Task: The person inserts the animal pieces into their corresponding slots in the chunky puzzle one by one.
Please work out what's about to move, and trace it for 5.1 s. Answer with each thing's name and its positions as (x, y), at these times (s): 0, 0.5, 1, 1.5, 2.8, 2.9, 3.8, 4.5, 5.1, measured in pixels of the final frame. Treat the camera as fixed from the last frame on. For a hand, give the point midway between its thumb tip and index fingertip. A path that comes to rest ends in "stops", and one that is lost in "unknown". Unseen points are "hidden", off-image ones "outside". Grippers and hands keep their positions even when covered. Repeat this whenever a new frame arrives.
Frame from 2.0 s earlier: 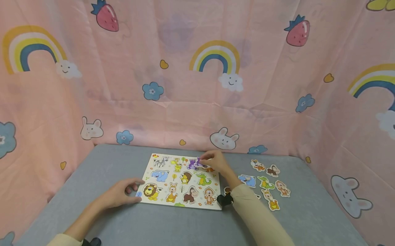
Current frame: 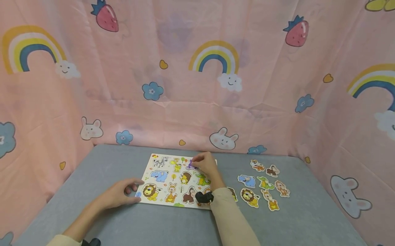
right hand: (197, 162) (197, 162) (197, 162) (204, 158) (232, 154) (234, 153) (262, 158) (262, 162) (261, 164)

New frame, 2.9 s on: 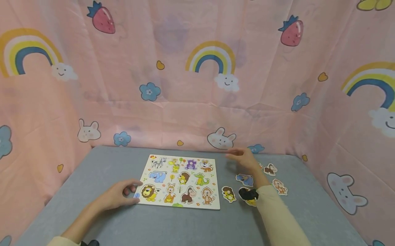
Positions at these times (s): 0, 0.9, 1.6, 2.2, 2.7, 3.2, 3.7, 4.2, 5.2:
orange tiger puzzle piece: (260, 166) (260, 166) (255, 164) (255, 165) (252, 163) (248, 161) (246, 162) (240, 161) (220, 164)
right hand: (231, 153) (260, 157) (260, 161) (259, 163) (256, 160) (252, 159) (251, 161) (244, 160) (224, 163)

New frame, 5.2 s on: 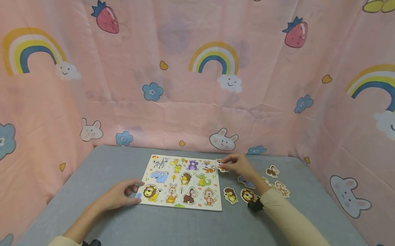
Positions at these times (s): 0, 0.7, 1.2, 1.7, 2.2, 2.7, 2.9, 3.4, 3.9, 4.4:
orange tiger puzzle piece: (222, 165) (212, 166) stops
right hand: (226, 164) (218, 164) (214, 164) stops

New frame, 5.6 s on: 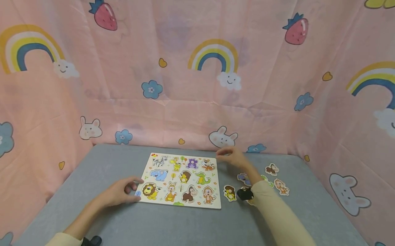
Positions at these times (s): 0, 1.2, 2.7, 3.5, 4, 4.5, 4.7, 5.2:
blue elephant puzzle piece: (244, 179) (244, 179) (245, 179) (247, 176) (239, 174) (229, 171) (225, 170) (214, 167)
right hand: (222, 155) (248, 162) (250, 177) (250, 173) (243, 171) (233, 169) (229, 168) (218, 165)

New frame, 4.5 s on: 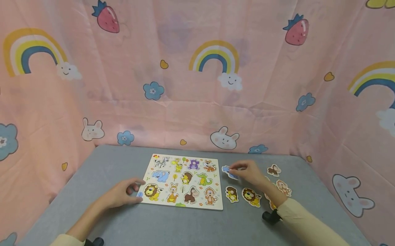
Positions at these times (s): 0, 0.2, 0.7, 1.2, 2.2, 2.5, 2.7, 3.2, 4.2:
blue elephant puzzle piece: (230, 172) (227, 171) (215, 168) (203, 164) (187, 164) (182, 165) (178, 164) (171, 168) (161, 174)
right hand: (234, 170) (230, 169) (219, 165) (208, 162) (192, 163) (186, 162) (182, 162) (176, 166) (167, 171)

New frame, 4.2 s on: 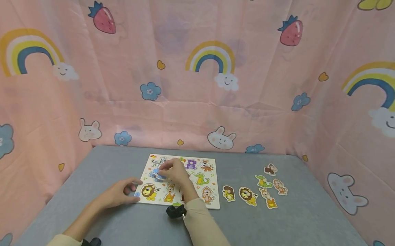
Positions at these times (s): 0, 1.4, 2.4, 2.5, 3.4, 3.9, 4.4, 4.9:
right hand: (165, 171) (161, 173) (161, 174) (161, 174) (162, 175) (162, 171) (170, 164) (187, 159)

